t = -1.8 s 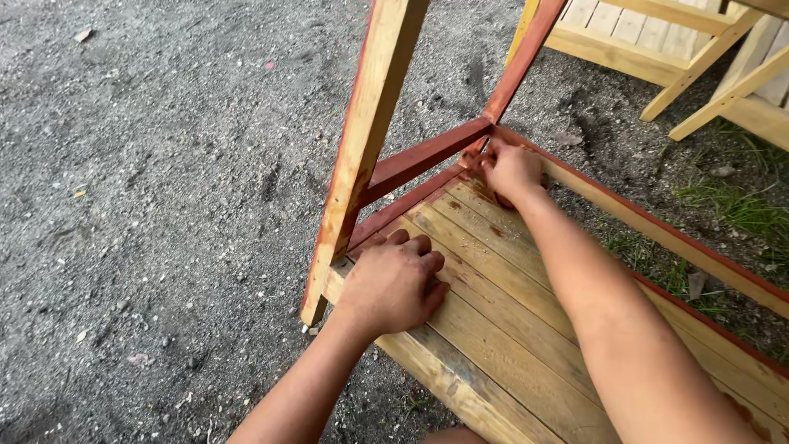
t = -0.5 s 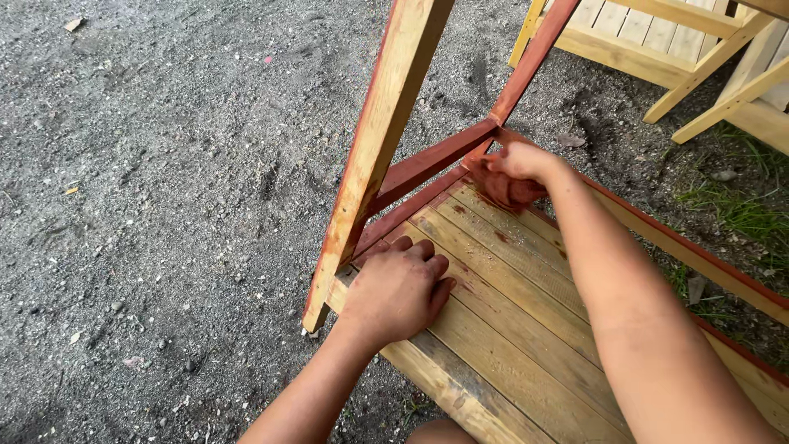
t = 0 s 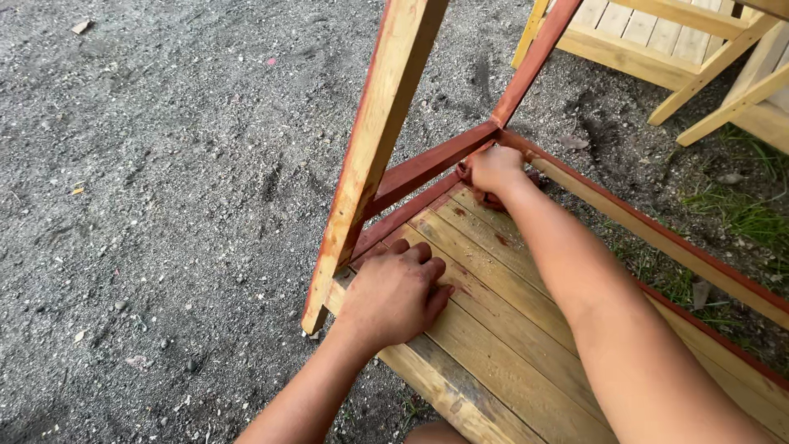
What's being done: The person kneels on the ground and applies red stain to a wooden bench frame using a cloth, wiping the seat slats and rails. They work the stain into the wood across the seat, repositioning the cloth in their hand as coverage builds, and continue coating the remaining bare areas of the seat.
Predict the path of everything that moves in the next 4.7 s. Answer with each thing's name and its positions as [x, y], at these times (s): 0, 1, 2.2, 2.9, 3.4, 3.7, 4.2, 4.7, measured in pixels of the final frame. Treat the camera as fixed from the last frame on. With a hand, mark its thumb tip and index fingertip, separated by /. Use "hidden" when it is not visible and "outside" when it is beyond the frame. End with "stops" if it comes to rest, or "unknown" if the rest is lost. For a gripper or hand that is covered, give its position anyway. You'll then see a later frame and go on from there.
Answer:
red-stained cloth: [481, 185] [489, 192] [556, 248] [717, 362] [602, 178] [558, 140] [681, 188] [749, 223]
left hand: [449, 291]/[429, 283] [445, 295]/[434, 284] [444, 322]/[429, 311] [716, 422]/[735, 308] [621, 185]/[605, 151] [562, 150]/[561, 116] [690, 221]/[698, 191] [706, 247]/[741, 244]
right hand: [483, 194]/[482, 180] [476, 171]/[477, 172] [522, 219]/[536, 212] [734, 326]/[733, 300] [646, 274]/[659, 248] [634, 319]/[641, 293] [717, 378]/[711, 351] [754, 392]/[746, 373]

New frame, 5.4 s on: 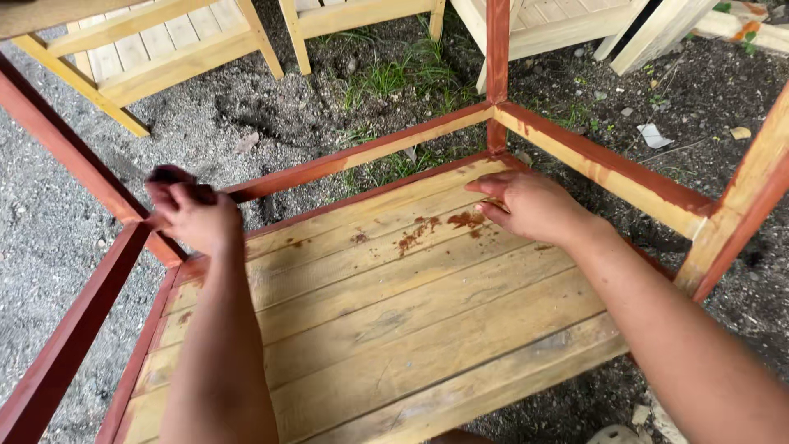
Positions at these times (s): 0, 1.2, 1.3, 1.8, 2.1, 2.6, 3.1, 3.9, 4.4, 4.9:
red-stained cloth: [179, 185] [378, 134] [319, 155] [150, 215] [185, 205] [388, 136] [472, 111] [480, 107] [476, 113] [482, 122]
left hand: [219, 197]/[183, 183] [392, 172]/[398, 156] [339, 190]/[340, 175] [177, 250]/[153, 216] [221, 226]/[190, 203] [410, 168]/[409, 140] [491, 141]/[496, 115] [491, 138]/[497, 103] [489, 143]/[483, 131] [485, 149]/[485, 136]
right hand: [476, 212]/[469, 189] [520, 206]/[507, 198] [516, 211]/[504, 204] [507, 229]/[496, 220] [508, 232]/[498, 220] [508, 226]/[495, 214] [511, 227]/[502, 213] [510, 229]/[500, 218] stops

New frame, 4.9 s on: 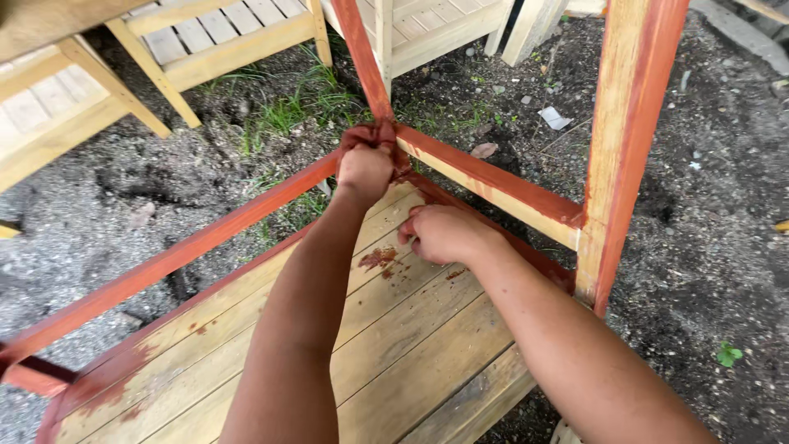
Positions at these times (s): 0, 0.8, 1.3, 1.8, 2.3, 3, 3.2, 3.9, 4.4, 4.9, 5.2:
red-stained cloth: [372, 139] [387, 135] [398, 163] [395, 158] [387, 152] [389, 145] [375, 155] [80, 308] outside [148, 248] [316, 149]
left hand: [382, 166]/[380, 152] [403, 158]/[384, 129] [409, 183]/[394, 176] [411, 177]/[380, 134] [391, 183]/[384, 179] [384, 181]/[364, 164] [361, 178]/[340, 163] [106, 331]/[60, 325] outside [165, 263]/[163, 264] [338, 163]/[334, 157]
right hand: [420, 247]/[407, 242] [421, 253]/[408, 245] [421, 255]/[408, 247] [418, 257]/[408, 248] [417, 259]/[406, 249] [418, 259]/[408, 249] [422, 257]/[408, 247] [411, 269]/[398, 261] [408, 276]/[396, 265] [402, 267]/[398, 254] [411, 257]/[401, 247]

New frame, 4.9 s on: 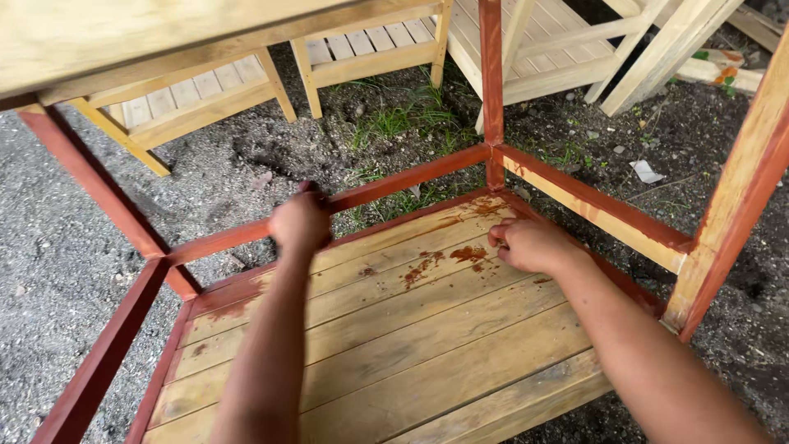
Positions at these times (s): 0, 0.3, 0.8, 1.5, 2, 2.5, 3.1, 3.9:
red-stained cloth: [312, 196] [446, 150] [421, 166] [197, 240] [209, 239] [132, 233] [106, 143] hidden
left hand: [321, 209]/[317, 211] [461, 164]/[457, 160] [442, 179]/[432, 168] [222, 252]/[206, 244] [214, 237]/[201, 221] [111, 222]/[68, 207] [71, 127]/[43, 119] [78, 149]/[55, 135]
right hand: [500, 254]/[498, 244] [509, 248]/[501, 239] [515, 254]/[501, 245] [503, 263]/[492, 249] [488, 265]/[486, 251] [241, 300]/[236, 289] [263, 253]/[256, 248] [265, 259]/[261, 256]

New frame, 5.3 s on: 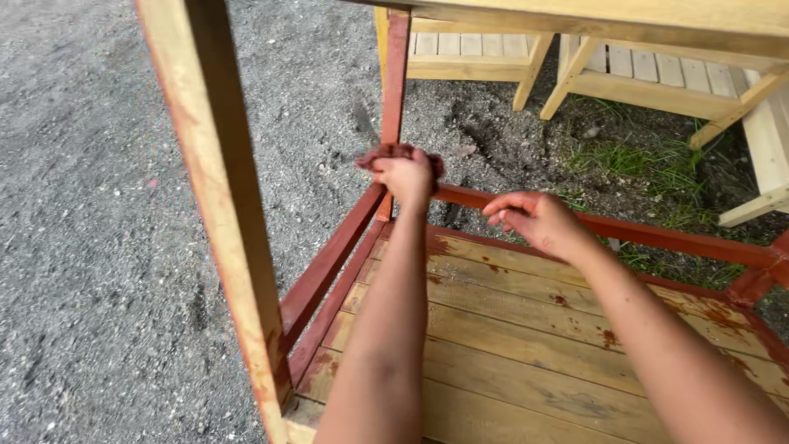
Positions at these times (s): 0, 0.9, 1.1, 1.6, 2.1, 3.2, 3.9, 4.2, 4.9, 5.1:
red-stained cloth: [402, 158] [583, 224] [671, 247] outside outside outside outside outside [755, 305] outside
left hand: [416, 150]/[376, 163] [591, 216]/[588, 197] [684, 247]/[673, 228] outside outside outside outside outside [772, 294]/[786, 271] outside
right hand: [501, 216]/[489, 213] [694, 384]/[673, 359] [771, 426]/[750, 394] outside outside outside outside outside outside outside

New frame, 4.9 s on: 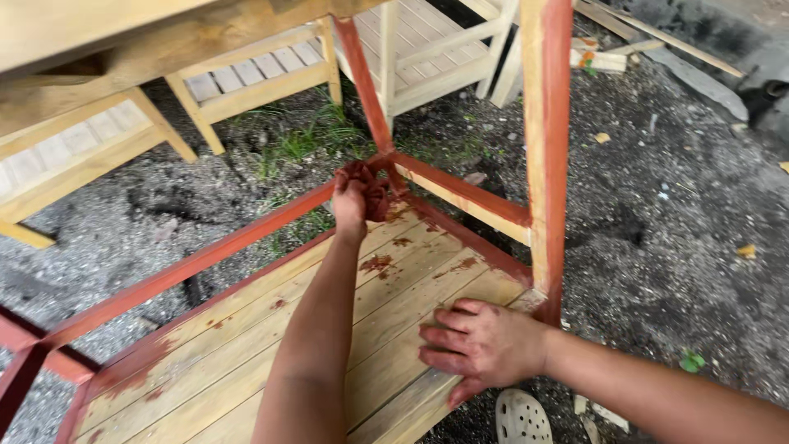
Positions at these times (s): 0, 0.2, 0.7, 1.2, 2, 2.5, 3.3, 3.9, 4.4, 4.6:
red-stained cloth: [366, 191] [391, 178] [417, 204] [483, 229] [400, 177] [507, 239] [487, 256] [482, 272] [530, 288] [454, 259]
left hand: [365, 179]/[360, 160] [382, 161]/[377, 147] [395, 171]/[405, 180] [468, 203]/[478, 209] [390, 157]/[387, 151] [483, 195]/[492, 200] [476, 212]/[490, 215] [466, 241]/[486, 241] [541, 252]/[549, 243] [449, 250]/[461, 241]
right hand: [457, 410]/[421, 347] [448, 405]/[424, 342] [434, 416]/[408, 349] [438, 411]/[426, 353] [439, 398]/[434, 332] [451, 404]/[445, 350] [455, 405]/[450, 357] [451, 409]/[445, 357] [457, 388]/[448, 347] [450, 408]/[440, 352]

